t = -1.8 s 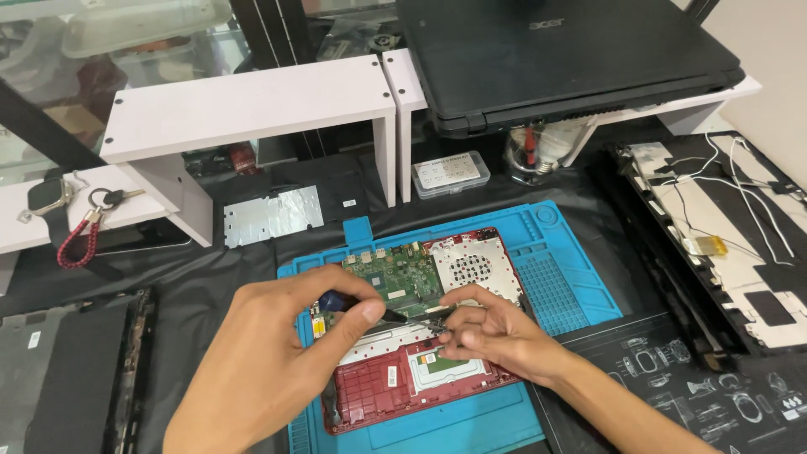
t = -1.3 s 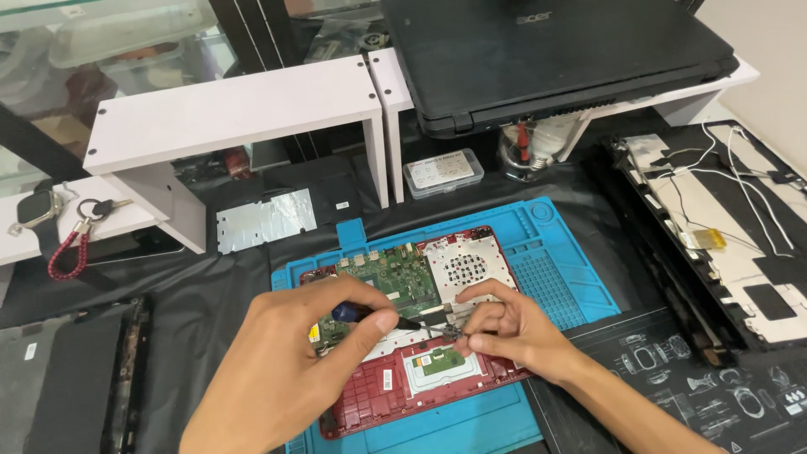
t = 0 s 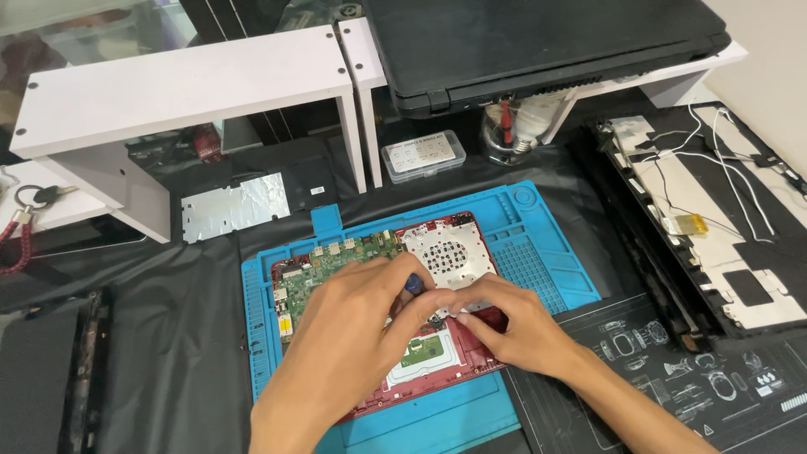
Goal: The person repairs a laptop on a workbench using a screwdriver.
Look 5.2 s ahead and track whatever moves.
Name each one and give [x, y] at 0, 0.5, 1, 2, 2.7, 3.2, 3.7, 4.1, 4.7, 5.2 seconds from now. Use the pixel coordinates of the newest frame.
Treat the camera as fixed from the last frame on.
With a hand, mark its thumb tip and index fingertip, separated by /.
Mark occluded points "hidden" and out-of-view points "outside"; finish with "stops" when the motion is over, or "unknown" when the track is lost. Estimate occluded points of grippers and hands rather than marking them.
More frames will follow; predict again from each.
blue-handled precision screwdriver: [415, 289] [424, 293] [432, 303] hidden hidden hidden hidden hidden hidden hidden
left hand: [442, 297]/[417, 295] [445, 297]/[426, 293] [448, 312]/[430, 304] [446, 335]/[452, 280] [457, 331]/[455, 283] [457, 332]/[458, 279] [455, 338]/[456, 278] [455, 346]/[461, 275] [442, 333]/[455, 285] [444, 336]/[452, 285]

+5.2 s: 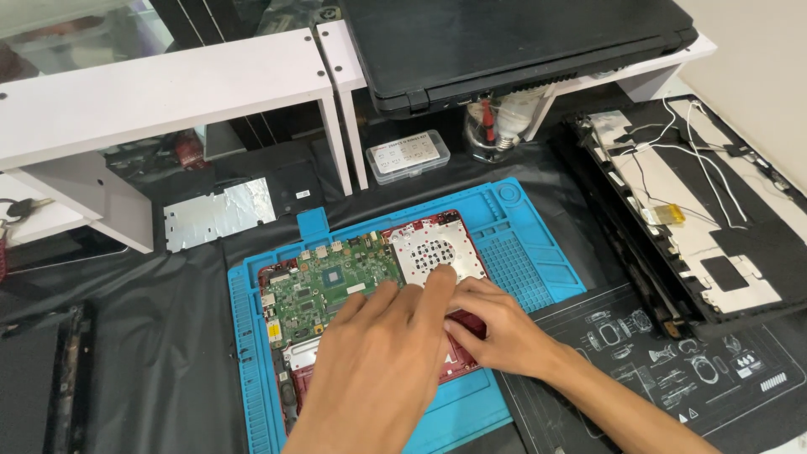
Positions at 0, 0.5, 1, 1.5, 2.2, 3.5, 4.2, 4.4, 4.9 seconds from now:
left hand: [429, 334]/[434, 282] [434, 344]/[443, 284] [441, 348]/[448, 276] [424, 350]/[446, 269] [434, 348]/[446, 273] [433, 330]/[433, 270] [388, 359]/[434, 281] [373, 363]/[424, 279] [403, 337]/[395, 315]

